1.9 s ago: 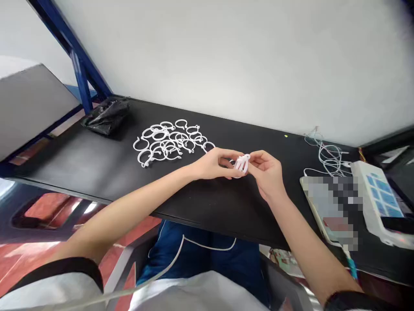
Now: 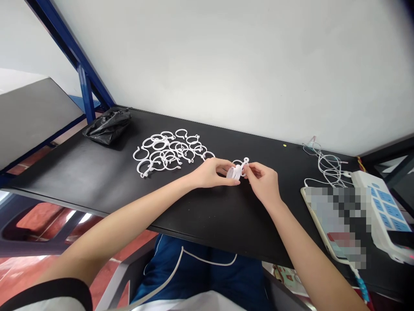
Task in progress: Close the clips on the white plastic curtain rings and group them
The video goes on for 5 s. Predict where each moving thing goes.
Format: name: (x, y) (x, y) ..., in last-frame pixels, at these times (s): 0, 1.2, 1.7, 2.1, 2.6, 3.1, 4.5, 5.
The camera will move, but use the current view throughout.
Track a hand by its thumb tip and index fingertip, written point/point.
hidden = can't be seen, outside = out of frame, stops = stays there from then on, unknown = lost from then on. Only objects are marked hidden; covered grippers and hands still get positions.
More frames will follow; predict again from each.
stacked bunch of white curtain rings: (234, 173) (234, 169) (237, 167) (238, 170) (239, 169) (237, 168) (230, 163) (226, 158)
white plastic curtain ring: (245, 167) (218, 188) stops
white plastic curtain ring: (237, 164) (243, 165) (246, 169) (246, 172) (245, 174) (248, 173) hidden hidden
left hand: (240, 184)/(241, 172) (238, 181)/(240, 167) (239, 178)/(240, 167) (242, 180)/(247, 169) (247, 172)/(251, 165) (246, 175)/(249, 164) (236, 163)/(239, 157) (236, 158)/(237, 150)
right hand: (245, 165)/(243, 171) (243, 165)/(248, 171) (245, 166)/(245, 167) (243, 168)/(243, 168) (244, 168)/(242, 168) (243, 169)/(243, 167) (236, 174)/(227, 166) (222, 180)/(222, 157)

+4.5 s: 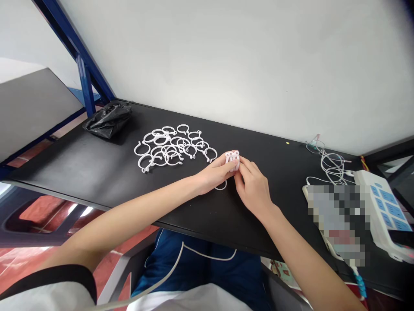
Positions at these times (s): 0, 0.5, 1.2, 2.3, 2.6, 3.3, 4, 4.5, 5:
stacked bunch of white curtain rings: (232, 160) (229, 154) (219, 150) (233, 166) (236, 173) (241, 172) (235, 168) (233, 175) (232, 171)
white plastic curtain ring: (220, 185) (220, 185) (236, 178) (240, 169) hidden hidden hidden hidden hidden
left hand: (239, 159)/(242, 153) (239, 154)/(239, 147) (229, 141)/(231, 152) (249, 168)/(239, 179) (246, 187)/(242, 187) (241, 182)/(244, 177) (226, 169)/(236, 160) (229, 173)/(237, 169) (235, 172)/(238, 168)
right hand: (238, 170)/(229, 163) (224, 177)/(224, 153) (237, 173)/(236, 176) (244, 169)/(250, 152) (234, 176)/(230, 159) (242, 172)/(237, 151) (230, 177)/(235, 158) (228, 188)/(228, 180) (234, 177)/(229, 174)

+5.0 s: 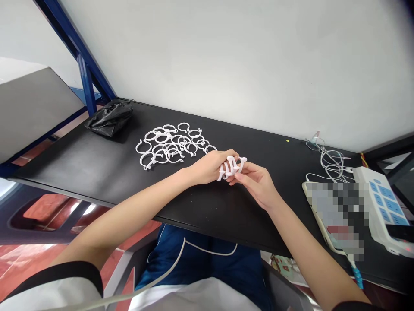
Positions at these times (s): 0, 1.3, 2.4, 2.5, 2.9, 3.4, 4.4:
stacked bunch of white curtain rings: (232, 168) (228, 171) (230, 177) stops
left hand: (235, 168)/(238, 165) (230, 170)/(228, 174) (228, 172)/(233, 171) (229, 172)/(237, 168) (227, 169)/(231, 175) (234, 179)/(230, 184) (236, 177)/(232, 182)
right hand: (235, 173)/(229, 171) (222, 184)/(221, 178) (230, 174)/(218, 184) (230, 173)/(218, 186) (224, 182)/(219, 185) (222, 187)/(215, 187) (223, 193)/(217, 187)

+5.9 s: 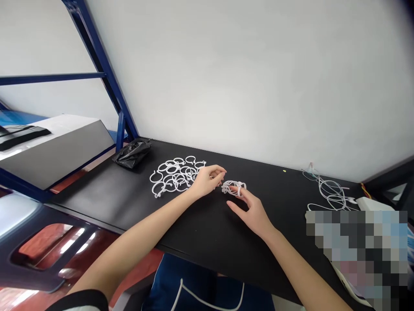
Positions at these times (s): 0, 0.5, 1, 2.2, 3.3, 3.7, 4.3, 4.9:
stacked bunch of white curtain rings: (234, 187) (228, 182) (234, 185) (238, 187) (248, 186) stops
pile of white curtain rings: (176, 175) (182, 175) (198, 180) (205, 184) (214, 184) (217, 185) (217, 184) (217, 181)
left hand: (225, 173)/(226, 174) (179, 160)/(178, 158) (207, 170)/(208, 164) (194, 190)/(201, 166) (201, 187)/(204, 170) (204, 174)/(203, 167) (199, 176)/(202, 170) (196, 177)/(199, 173)
right hand: (229, 201)/(228, 188) (233, 189)/(231, 184) (244, 187)/(241, 186) (242, 190)/(241, 188) (224, 205)/(224, 203) (214, 221)/(208, 213) (232, 195)/(230, 190) (236, 193)/(233, 192)

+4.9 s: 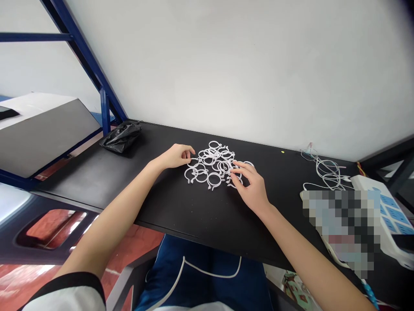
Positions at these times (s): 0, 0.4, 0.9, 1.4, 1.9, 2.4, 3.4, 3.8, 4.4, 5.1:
white plastic curtain ring: hidden hidden (214, 181) (223, 178) (220, 179) stops
left hand: (191, 160)/(195, 156) (194, 160)/(197, 157) (218, 175)/(219, 173) (229, 193)/(232, 172) (228, 194)/(227, 173) (228, 194)/(226, 173) (227, 191)/(226, 175) (226, 202)/(230, 167) (224, 189)/(223, 174) (222, 188)/(222, 174)
right hand: (233, 174)/(230, 174) (234, 173)/(230, 174) (226, 187)/(225, 178) (233, 186)/(234, 179) (234, 187)/(233, 180) (233, 187)/(231, 180) (231, 187)/(229, 181) (232, 187)/(230, 182) (232, 186)/(230, 182) (230, 185)/(226, 184)

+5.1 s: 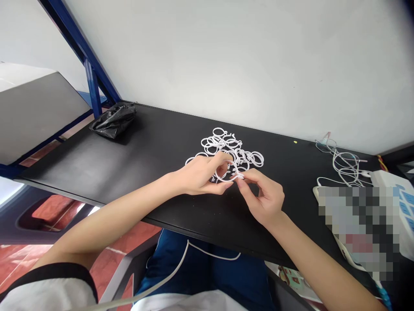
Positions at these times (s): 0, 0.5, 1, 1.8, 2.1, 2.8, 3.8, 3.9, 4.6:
white plastic curtain ring: (225, 172) (224, 173) (224, 173) (224, 174) (224, 174) (225, 174) (206, 144) (200, 140) (191, 143)
left hand: (229, 183)/(230, 166) (231, 186)/(229, 168) (230, 184)/(228, 168) (230, 184)/(228, 168) (230, 184)/(228, 168) (229, 184)/(228, 169) (211, 153)/(208, 139) (204, 147)/(201, 135) (196, 149)/(194, 139)

